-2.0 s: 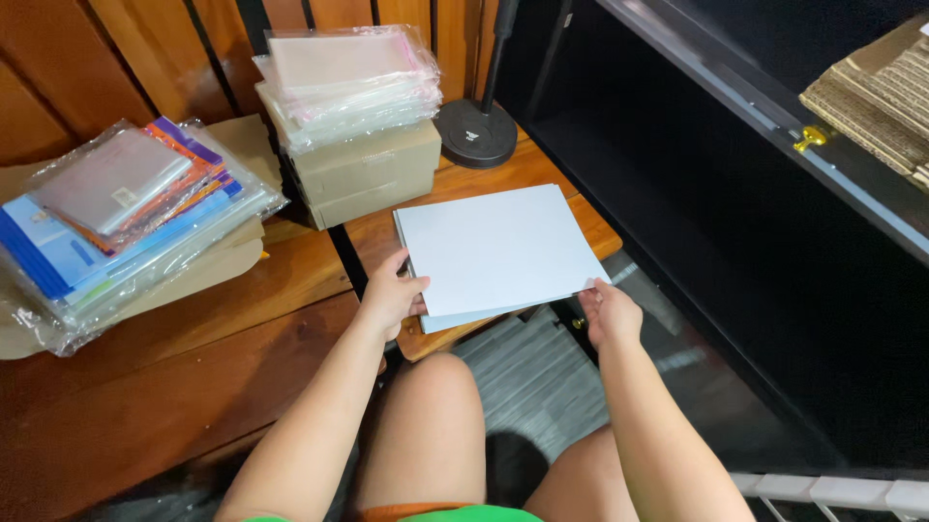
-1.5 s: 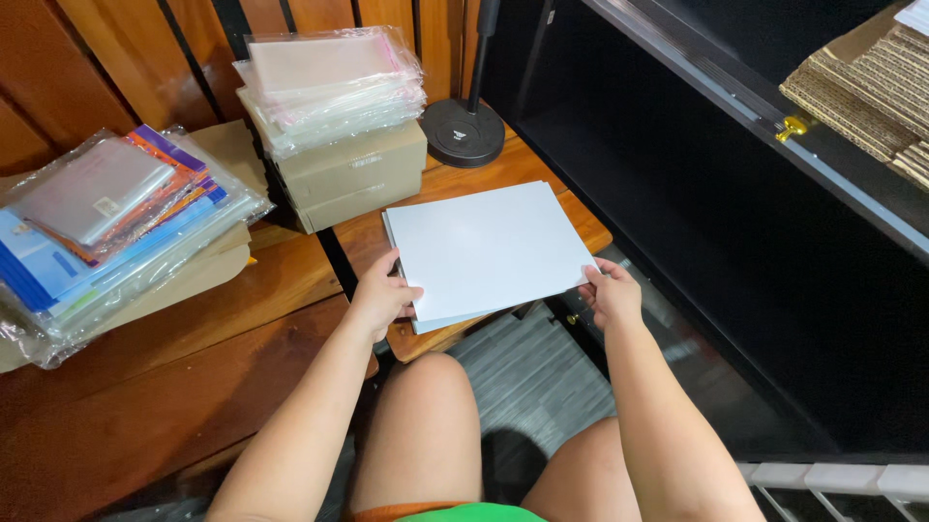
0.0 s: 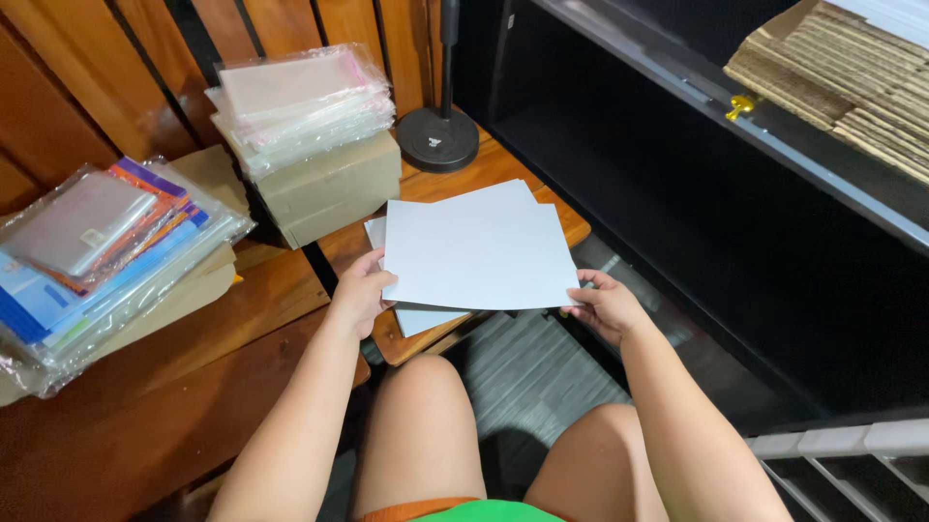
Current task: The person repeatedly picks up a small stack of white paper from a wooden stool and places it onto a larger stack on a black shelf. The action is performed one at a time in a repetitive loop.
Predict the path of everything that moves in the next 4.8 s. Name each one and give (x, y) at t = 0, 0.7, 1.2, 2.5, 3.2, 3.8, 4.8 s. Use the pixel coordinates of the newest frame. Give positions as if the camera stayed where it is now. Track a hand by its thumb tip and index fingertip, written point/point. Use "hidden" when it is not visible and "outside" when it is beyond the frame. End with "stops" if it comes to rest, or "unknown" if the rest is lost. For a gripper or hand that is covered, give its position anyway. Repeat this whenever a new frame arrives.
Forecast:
white paper sheet: (478, 255) (586, 139) outside outside outside outside outside
left hand: (399, 278)/(387, 250) (441, 183)/(429, 118) outside outside outside outside (436, 257)/(426, 241)
right hand: (567, 292)/(570, 277) (749, 215)/(754, 178) outside outside outside outside (706, 252)/(710, 240)

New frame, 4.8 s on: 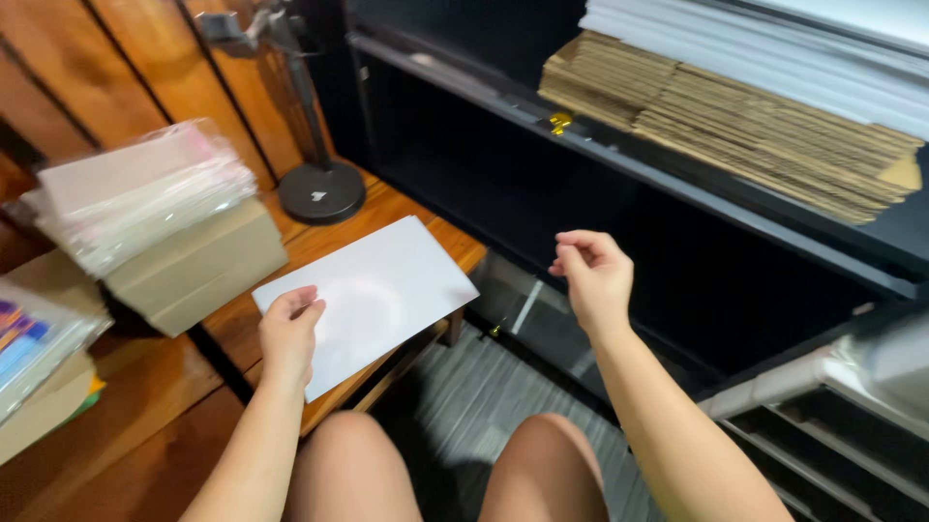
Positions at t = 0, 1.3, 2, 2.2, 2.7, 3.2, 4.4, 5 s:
white paper sheet: (369, 300) (362, 300) (365, 297) (364, 297) (365, 297) (362, 299) (347, 293) (357, 295)
left hand: (322, 304)/(311, 290) (295, 356)/(285, 350) (272, 302)/(248, 291) (270, 304)/(251, 290) (272, 303)/(256, 284) (287, 306)/(256, 284) (296, 349)/(273, 332) (295, 356)/(280, 335)
right hand: (562, 249)/(562, 237) (425, 333)/(401, 318) (429, 333)/(404, 317) (427, 335)/(404, 318) (427, 335)/(404, 318) (425, 338)/(405, 320) (335, 369)/(334, 382) (413, 313)/(418, 325)

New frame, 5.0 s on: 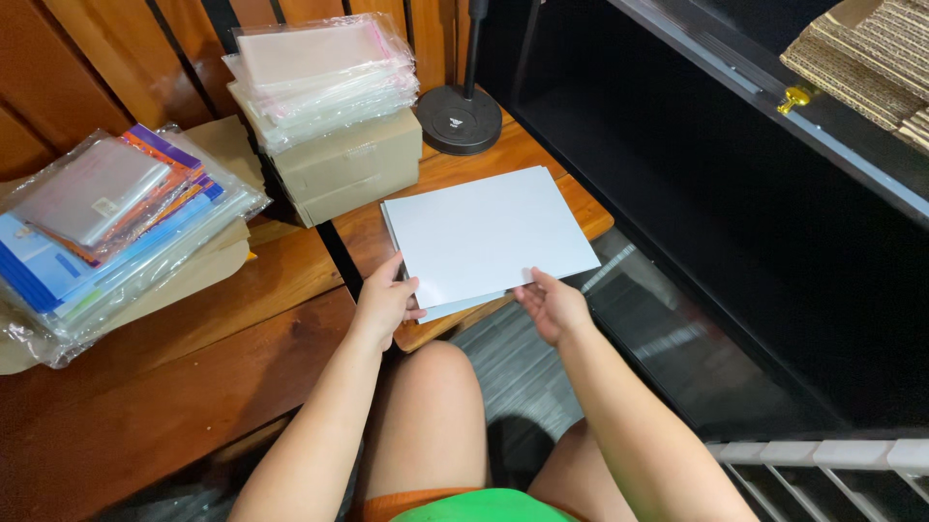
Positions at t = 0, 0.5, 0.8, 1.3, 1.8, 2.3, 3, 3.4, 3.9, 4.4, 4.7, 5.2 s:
white paper sheet: (489, 235) (489, 239) (491, 240) (502, 243) (498, 246) (499, 244) (549, 181) (740, 19) outside outside outside outside
left hand: (418, 278)/(402, 254) (418, 284)/(402, 261) (422, 285)/(398, 258) (419, 276)/(407, 250) (416, 274)/(398, 254) (420, 272)/(407, 248) (420, 233)/(410, 167) (539, 105)/outside outside outside outside outside
right hand: (533, 266)/(530, 280) (591, 249)/(594, 249) (593, 249)/(596, 241) (601, 271)/(602, 263) (588, 282)/(591, 283) (589, 277)/(591, 266) (684, 248)/(689, 216) outside outside outside outside outside

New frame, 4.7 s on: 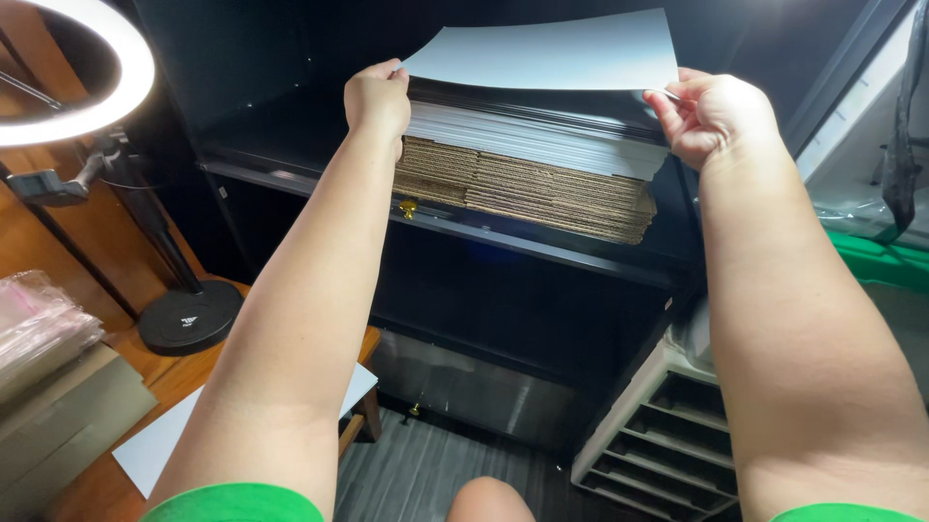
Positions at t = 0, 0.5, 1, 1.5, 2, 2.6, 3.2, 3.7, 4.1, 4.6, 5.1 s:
white paper sheet: (549, 55) (544, 69) (535, 83) (532, 98) (532, 98) hidden hidden hidden hidden hidden hidden
white paper sheet: (254, 418) (254, 418) (254, 418) (254, 418) (254, 418) (254, 418) (232, 426) (222, 428) (228, 427) (217, 431) (219, 429)
left hand: (400, 74)/(397, 61) (405, 86)/(399, 77) (406, 86)/(400, 79) (392, 112)/(387, 104) (319, 352)/(316, 339) (202, 497)/(187, 480) (211, 491)/(196, 482) (202, 491)/(131, 493) (189, 488)/(157, 488) (155, 495)/(139, 485) (182, 494)/(145, 485)
right hand: (673, 92)/(675, 69) (666, 91)/(670, 70) (658, 102)/(664, 94) (686, 100)/(685, 92) (490, 311)/(485, 299) (387, 413)/(382, 407) (299, 462)/(290, 442) stops

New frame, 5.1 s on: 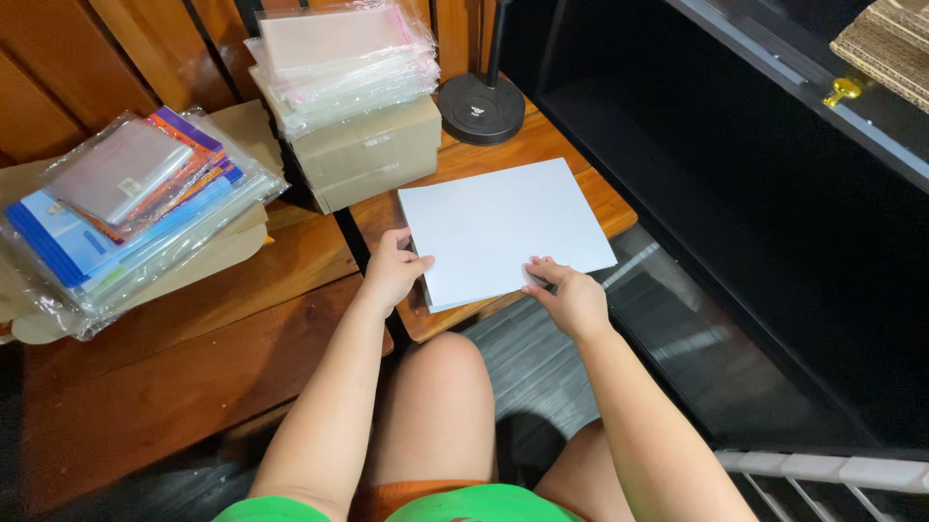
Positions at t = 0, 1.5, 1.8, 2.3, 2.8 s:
right hand: (526, 291)/(527, 268) (496, 280)/(486, 288) (542, 264)/(535, 274) (600, 243)/(599, 253) (601, 250)/(609, 243)

